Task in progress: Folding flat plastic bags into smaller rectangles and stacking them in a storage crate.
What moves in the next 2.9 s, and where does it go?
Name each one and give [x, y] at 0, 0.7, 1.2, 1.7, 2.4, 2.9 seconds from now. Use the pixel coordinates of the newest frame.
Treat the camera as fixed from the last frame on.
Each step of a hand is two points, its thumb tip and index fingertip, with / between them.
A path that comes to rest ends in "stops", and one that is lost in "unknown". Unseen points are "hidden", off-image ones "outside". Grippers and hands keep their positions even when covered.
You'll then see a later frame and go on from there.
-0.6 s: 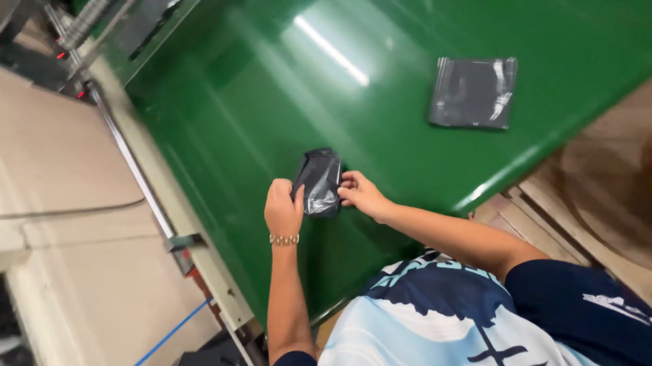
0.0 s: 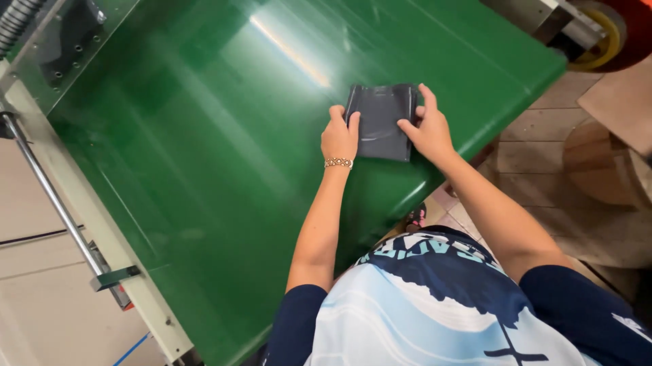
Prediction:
folded black plastic bag: [382, 122] [382, 120] [419, 124] [595, 199] outside outside
left hand: [358, 113]/[344, 111] [362, 108]/[342, 110] [401, 134]/[396, 128] [585, 178]/[579, 135] outside/[650, 133] outside
right hand: [402, 123]/[421, 86] [397, 120]/[414, 88] [419, 142]/[451, 88] [620, 198]/[629, 191] outside outside

